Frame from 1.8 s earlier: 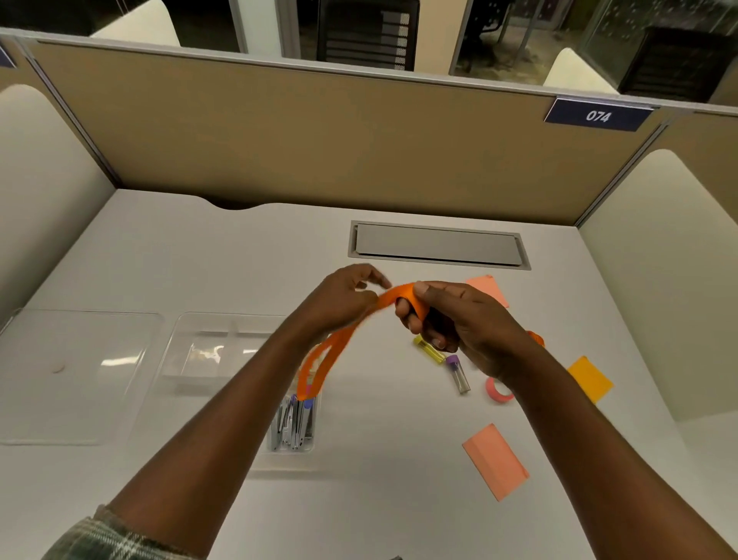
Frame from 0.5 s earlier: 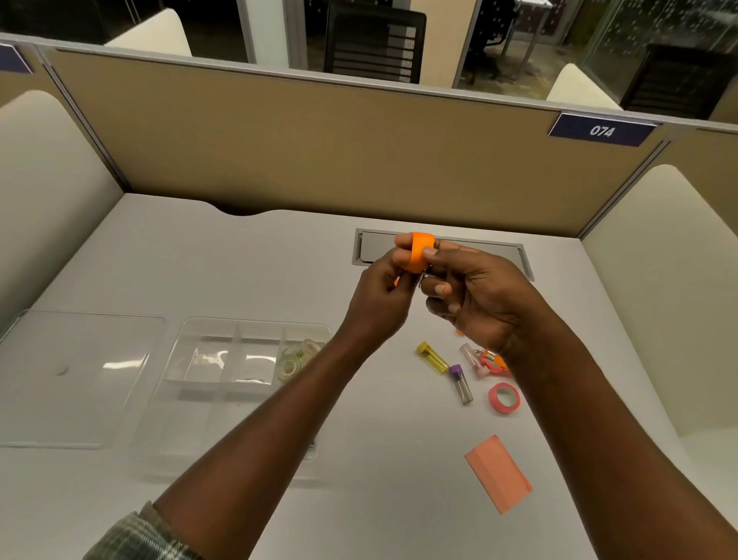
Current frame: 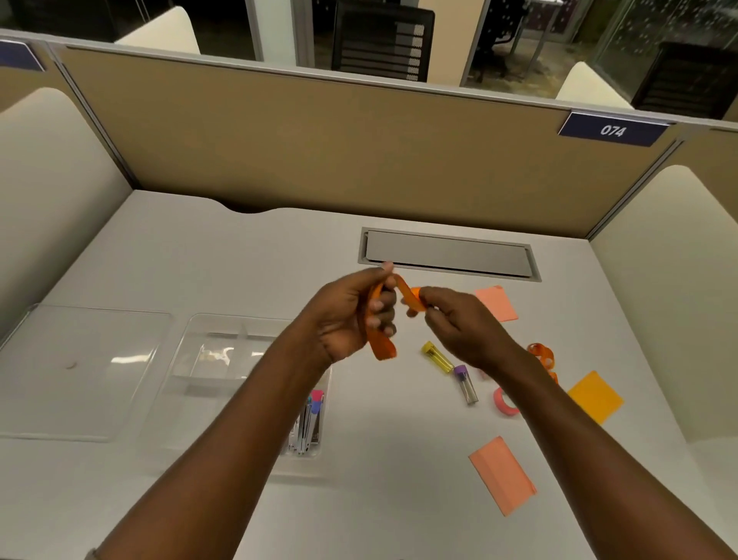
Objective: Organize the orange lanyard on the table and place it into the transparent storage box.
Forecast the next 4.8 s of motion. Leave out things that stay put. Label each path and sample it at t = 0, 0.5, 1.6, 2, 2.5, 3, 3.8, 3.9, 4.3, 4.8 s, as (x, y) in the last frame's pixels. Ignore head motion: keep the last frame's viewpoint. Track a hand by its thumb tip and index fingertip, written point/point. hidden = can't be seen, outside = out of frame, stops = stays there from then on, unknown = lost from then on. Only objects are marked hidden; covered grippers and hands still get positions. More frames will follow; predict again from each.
orange lanyard: (392, 300) (394, 309) (294, 356) (279, 348) (258, 344) (260, 350) (263, 361) stops
orange lanyard: (542, 360) (542, 360) (542, 360) (542, 360) (542, 360) (542, 360) (542, 360) (542, 360) (537, 358) (539, 325)
left hand: (387, 263)/(394, 284) (380, 312)/(399, 323) (282, 343)/(292, 334) (272, 351)/(278, 341) (243, 345)/(246, 342) (266, 355)/(265, 342) (410, 446)/(410, 403) (414, 445)/(412, 400) (427, 450)/(415, 412) (519, 329)/(494, 297)
right hand: (423, 311)/(409, 314) (400, 290)/(381, 283) (303, 354)/(288, 361) (284, 342)/(277, 344) (297, 362)/(295, 357) (317, 390)/(314, 379) (526, 414)/(528, 398) (538, 410)/(538, 394) (536, 387)/(525, 370) (555, 311)/(542, 291)

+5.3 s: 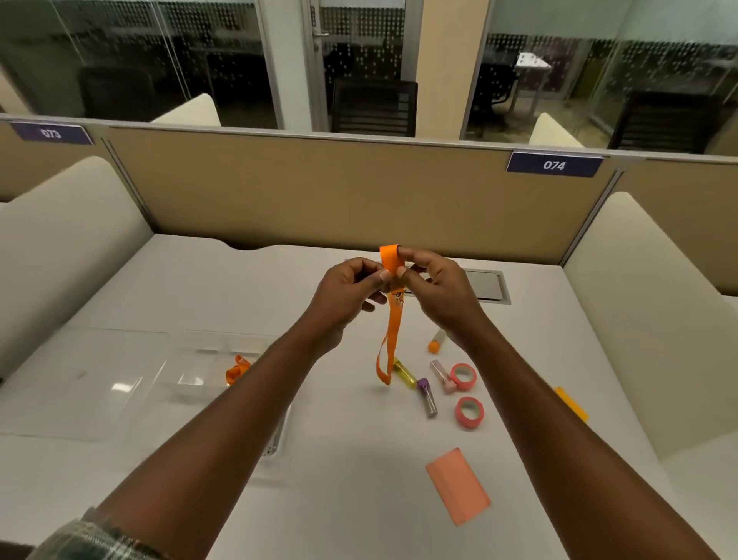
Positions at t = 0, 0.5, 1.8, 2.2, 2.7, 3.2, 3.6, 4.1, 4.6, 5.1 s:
orange lanyard: (393, 306) (320, 316) (309, 292) (303, 321) (319, 281) (321, 260) (313, 264) (304, 260) (294, 309) (272, 307)
left hand: (386, 270)/(389, 277) (314, 245)/(321, 247) (281, 261)/(290, 271) (317, 273)/(332, 271) (317, 296)/(334, 296) (316, 316)/(328, 293) (322, 279)/(335, 277) (333, 314)/(327, 282) (299, 274)/(315, 293) (259, 305)/(287, 314)
right hand: (400, 266)/(393, 250) (333, 258)/(326, 281) (337, 292)/(321, 315) (324, 268)/(312, 281) (323, 255)/(306, 263) (325, 226)/(306, 233) (319, 220)/(300, 228) (322, 219)/(304, 226) (324, 273)/(316, 279) (279, 293)/(265, 298)

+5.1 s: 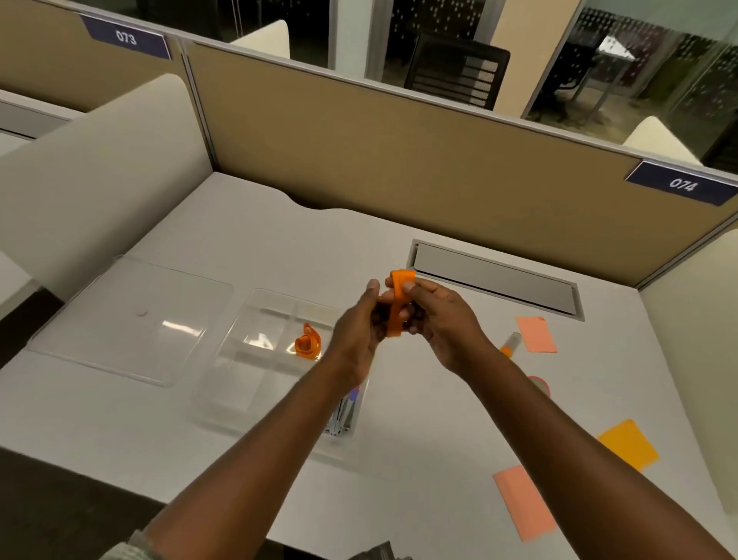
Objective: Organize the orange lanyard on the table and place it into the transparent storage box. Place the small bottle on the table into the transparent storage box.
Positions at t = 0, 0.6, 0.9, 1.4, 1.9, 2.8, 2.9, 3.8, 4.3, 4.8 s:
orange lanyard: (399, 299) (343, 347) (324, 325) (309, 328) (329, 341) (362, 351) stops
small yellow bottle: (472, 373) (472, 373) (472, 373) (472, 373) (472, 373) (472, 373) (472, 373) (475, 406) (417, 345) (342, 386)
small purple-capped bottle: (497, 405) (497, 405) (497, 405) (497, 405) (497, 405) (497, 405) (497, 405) (504, 416) (455, 350) (356, 376)
left hand: (379, 292)/(403, 306) (326, 336)/(334, 327) (311, 321)/(323, 319) (305, 323)/(303, 331) (323, 340)/(319, 344) (383, 365)/(380, 340) (407, 363)/(407, 337) (470, 399)/(471, 390) (419, 349)/(417, 330) (346, 383)/(340, 364)
right hand: (409, 285)/(389, 287) (351, 334)/(345, 353) (334, 317)/(323, 324) (320, 320)/(322, 328) (354, 381)/(353, 371) (430, 394)/(429, 382) (457, 392)/(459, 381) (506, 430)/(510, 419) (470, 358)/(470, 355) (357, 384)/(370, 383)

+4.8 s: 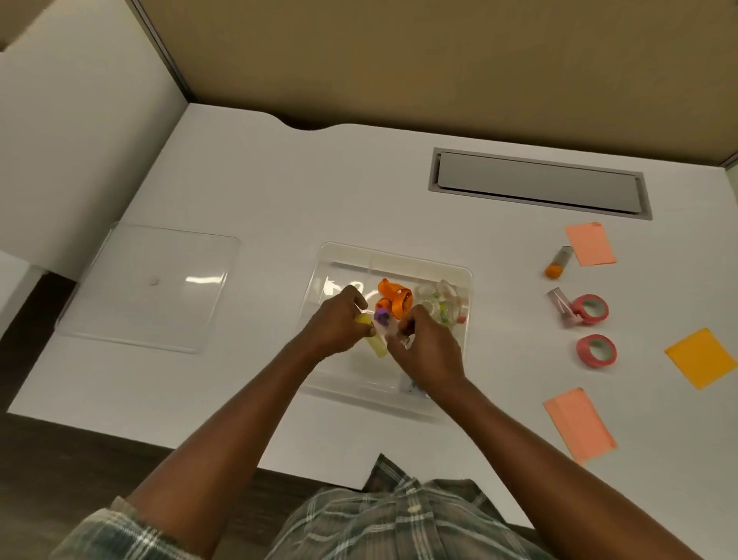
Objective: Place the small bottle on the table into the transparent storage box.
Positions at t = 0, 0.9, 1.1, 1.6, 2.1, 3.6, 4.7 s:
small yellow bottle: (372, 335) (359, 351) stops
small purple-capped bottle: (386, 324) (393, 348) stops
small pink bottle: (563, 306) (563, 306) (563, 306) (566, 314) (564, 341) (369, 332) (369, 359)
small orange-capped bottle: (558, 262) (558, 262) (558, 262) (558, 262) (558, 262) (399, 333) (383, 361)
left hand: (375, 333)/(367, 313) (435, 317)/(421, 311) (495, 326)/(480, 320) (567, 338)/(573, 301) (561, 338)/(560, 333) (383, 340)/(373, 318) (503, 359)/(492, 338)
right hand: (388, 333)/(402, 330) (428, 357)/(431, 343) (490, 354)/(496, 342) (593, 374)/(603, 354) (590, 306)/(593, 288) (389, 343)/(392, 324) (516, 352)/(524, 334)

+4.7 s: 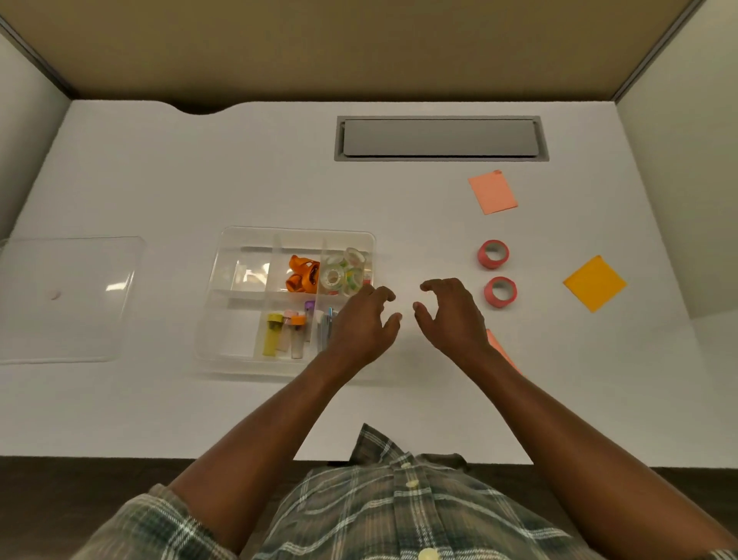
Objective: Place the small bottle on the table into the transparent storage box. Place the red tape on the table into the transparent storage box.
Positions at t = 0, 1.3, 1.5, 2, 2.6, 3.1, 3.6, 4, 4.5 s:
red tape roll: (500, 292) (444, 309) (423, 311) (316, 294) (252, 269) (248, 274) (244, 280) stops
red tape roll: (494, 254) (494, 254) (486, 268) (357, 262) (261, 248) (263, 255) stops
left hand: (401, 313)/(392, 295) (469, 321)/(448, 286) (447, 321)/(423, 288) (337, 301)/(307, 276) (254, 288)/(231, 252) (256, 279)/(237, 256) (339, 272)/(331, 252) (452, 324)/(438, 308) (476, 344)/(466, 341)
right hand: (417, 304)/(425, 286) (492, 279)/(498, 257) (496, 279)/(493, 270) (363, 280)/(363, 271) (271, 266)/(260, 247) (266, 262)/(264, 246) (347, 260)/(346, 254) (474, 328)/(496, 320) (481, 362)/(508, 337)

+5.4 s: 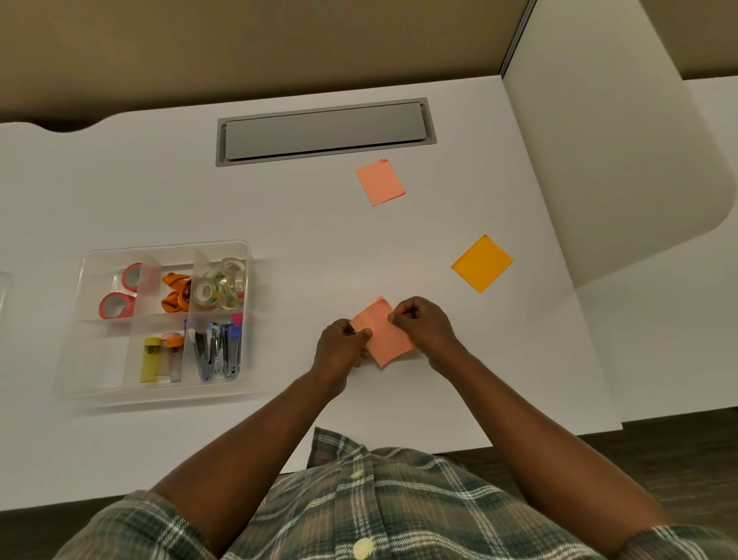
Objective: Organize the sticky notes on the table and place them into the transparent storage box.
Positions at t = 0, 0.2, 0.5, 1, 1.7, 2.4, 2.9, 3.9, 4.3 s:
large pink sticky note: (382, 333) (386, 327) (380, 326) (382, 328) (375, 295) (349, 266) (335, 285) (321, 305) (325, 310)
yellow-orange sticky note: (482, 263) (482, 263) (473, 258) (461, 261) (399, 279) (349, 241) (341, 259) (325, 272) (318, 277)
small pink sticky note: (381, 181) (381, 181) (381, 181) (381, 181) (381, 181) (381, 181) (378, 180) (369, 244) (341, 291)
left hand: (367, 329)/(363, 331) (369, 323)/(369, 322) (366, 323)/(367, 323) (367, 323)/(368, 323) (360, 277)/(360, 273) (332, 254)/(333, 256) (315, 273)/(311, 259) (305, 295)/(305, 287) (305, 301)/(301, 295)
right hand: (391, 315)/(396, 314) (401, 302)/(404, 304) (459, 274)/(487, 249) (450, 276)/(471, 259) (403, 253)/(403, 269) (364, 238)/(354, 239) (374, 188)/(400, 184) (367, 264)/(379, 253) (351, 313)/(343, 305)

